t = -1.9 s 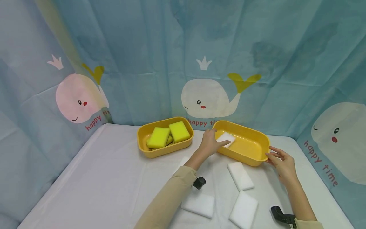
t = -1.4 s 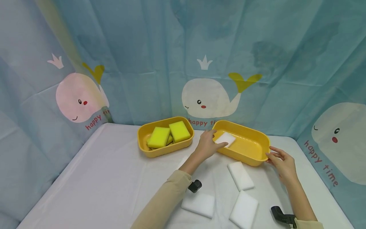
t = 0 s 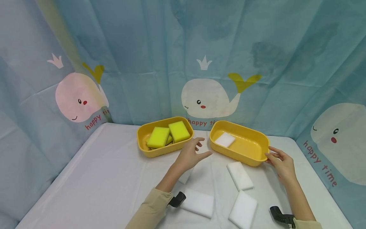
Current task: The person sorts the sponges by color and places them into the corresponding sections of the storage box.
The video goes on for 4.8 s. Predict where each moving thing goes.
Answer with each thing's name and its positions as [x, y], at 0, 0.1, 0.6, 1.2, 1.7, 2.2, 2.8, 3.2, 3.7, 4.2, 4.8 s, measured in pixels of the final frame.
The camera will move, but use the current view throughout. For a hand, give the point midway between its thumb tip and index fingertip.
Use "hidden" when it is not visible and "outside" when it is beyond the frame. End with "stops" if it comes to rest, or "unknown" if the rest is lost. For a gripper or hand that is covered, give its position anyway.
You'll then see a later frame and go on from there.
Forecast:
white rectangular sponge: [185, 175] [185, 175] [185, 175] [185, 175] [185, 175] [187, 171] [188, 171] [189, 172] [190, 169] [196, 166] [204, 159]
left hand: [205, 147] [203, 148] [193, 153] [186, 158] [184, 160] [184, 163] [184, 166] [185, 165] [185, 164] [189, 162] [196, 156]

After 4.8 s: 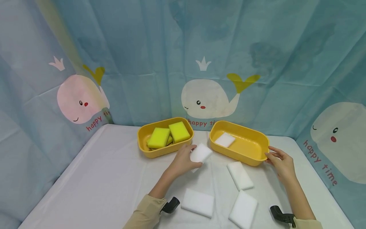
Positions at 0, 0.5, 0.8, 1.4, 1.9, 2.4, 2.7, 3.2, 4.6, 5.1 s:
white rectangular sponge: [200, 156] [207, 152] [212, 149] [221, 144] [225, 142] [227, 141] [231, 140] [236, 139] [250, 139] [247, 149]
left hand: [196, 156] [204, 153] [209, 149] [218, 144] [221, 142] [224, 141] [228, 141] [234, 143] [249, 144] [249, 140]

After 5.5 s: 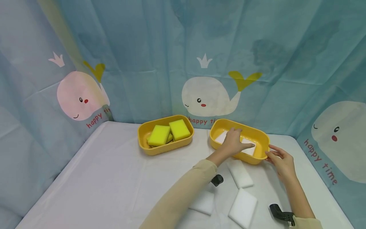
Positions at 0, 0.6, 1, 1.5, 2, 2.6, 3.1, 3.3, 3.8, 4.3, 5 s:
left hand: [246, 138] [238, 138] [234, 139] [225, 145] [215, 147] [204, 155] [201, 168] [201, 175] [202, 192] [201, 201] [200, 204]

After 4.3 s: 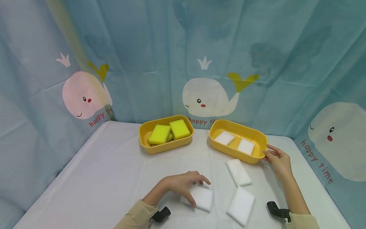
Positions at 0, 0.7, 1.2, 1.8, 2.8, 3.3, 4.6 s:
white rectangular sponge: [197, 197] [197, 197] [200, 191] [201, 185] [212, 167] [216, 157] [222, 144]
left hand: [200, 197] [199, 201] [201, 194] [201, 186] [210, 168] [214, 158] [219, 144]

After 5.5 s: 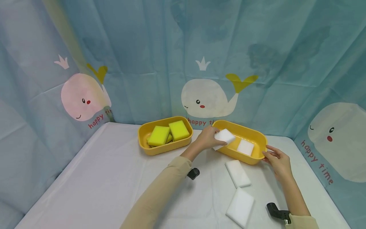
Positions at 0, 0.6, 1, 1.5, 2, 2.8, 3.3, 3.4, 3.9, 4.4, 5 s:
white rectangular sponge: [223, 139] [226, 134] [227, 131] [228, 129] [225, 138] stops
left hand: [220, 138] [223, 134] [224, 133] [224, 132] [225, 132] [223, 133] [223, 140] [224, 142] [226, 155] [230, 173] [235, 192]

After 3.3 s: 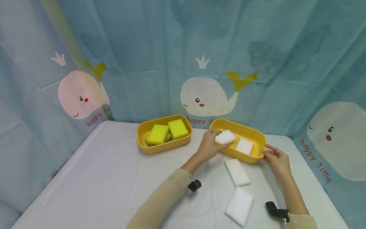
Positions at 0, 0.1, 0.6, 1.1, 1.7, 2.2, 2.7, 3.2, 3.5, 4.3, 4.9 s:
white rectangular sponge: [240, 206] [240, 206] [240, 206] [240, 206] [240, 206] [240, 206] [240, 206] [240, 206] [239, 205] [239, 199] [240, 193]
left hand: [223, 139] [223, 141] [225, 154] [230, 172] [234, 192] [237, 203] [238, 205] [238, 206] [238, 204] [238, 198] [239, 192]

